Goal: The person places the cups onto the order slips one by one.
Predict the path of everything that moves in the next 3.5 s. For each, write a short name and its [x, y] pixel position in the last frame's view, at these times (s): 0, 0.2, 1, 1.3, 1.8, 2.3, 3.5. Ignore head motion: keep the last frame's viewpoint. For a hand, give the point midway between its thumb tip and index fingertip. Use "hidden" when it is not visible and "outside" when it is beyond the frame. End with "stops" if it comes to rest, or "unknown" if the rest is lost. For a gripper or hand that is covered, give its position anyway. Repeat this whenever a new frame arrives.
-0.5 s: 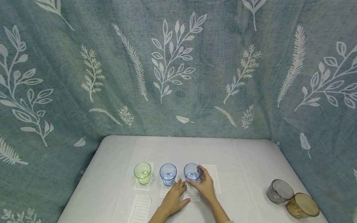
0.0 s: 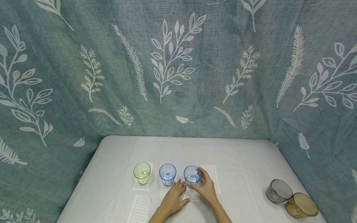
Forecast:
white lined order slip: [212, 178] [212, 178] [212, 178] [212, 178] [212, 178] [212, 178] [215, 185]
left hand: [192, 190] [192, 189] [192, 190] [192, 190] [197, 193] [214, 195] [215, 194]
right hand: [197, 173] [198, 172] [203, 173] [215, 175] [237, 181] [245, 189] [273, 193]

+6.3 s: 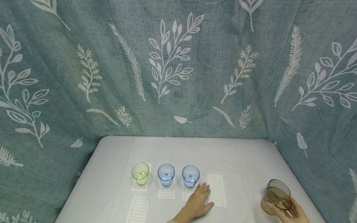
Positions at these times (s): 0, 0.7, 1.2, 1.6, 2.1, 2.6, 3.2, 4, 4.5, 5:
amber glass cup: [275, 202] [237, 178] [225, 176] [222, 177] [218, 178] stops
left hand: [215, 194] [215, 193] [215, 193] [215, 193] [215, 193] [215, 192] [215, 192] [215, 192] [216, 192] [203, 193]
right hand: [283, 195] [244, 173] [230, 172] [227, 174] [223, 175] [223, 176] [224, 176] [229, 178] [257, 179] [279, 177]

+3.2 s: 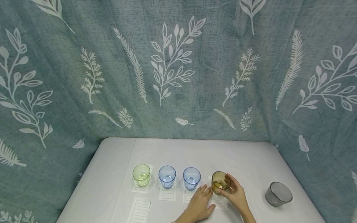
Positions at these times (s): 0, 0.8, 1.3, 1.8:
left hand: [216, 195] [216, 195] [217, 195] [204, 196]
right hand: [225, 179] [230, 180] [258, 182] [281, 180]

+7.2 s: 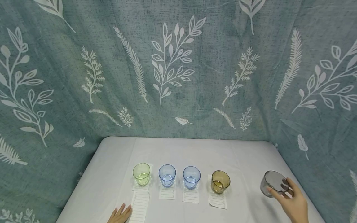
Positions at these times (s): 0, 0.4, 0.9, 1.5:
gray glass cup: [274, 184] [257, 173] [224, 168] [192, 170]
right hand: [280, 179] [263, 167] [229, 162] [200, 165]

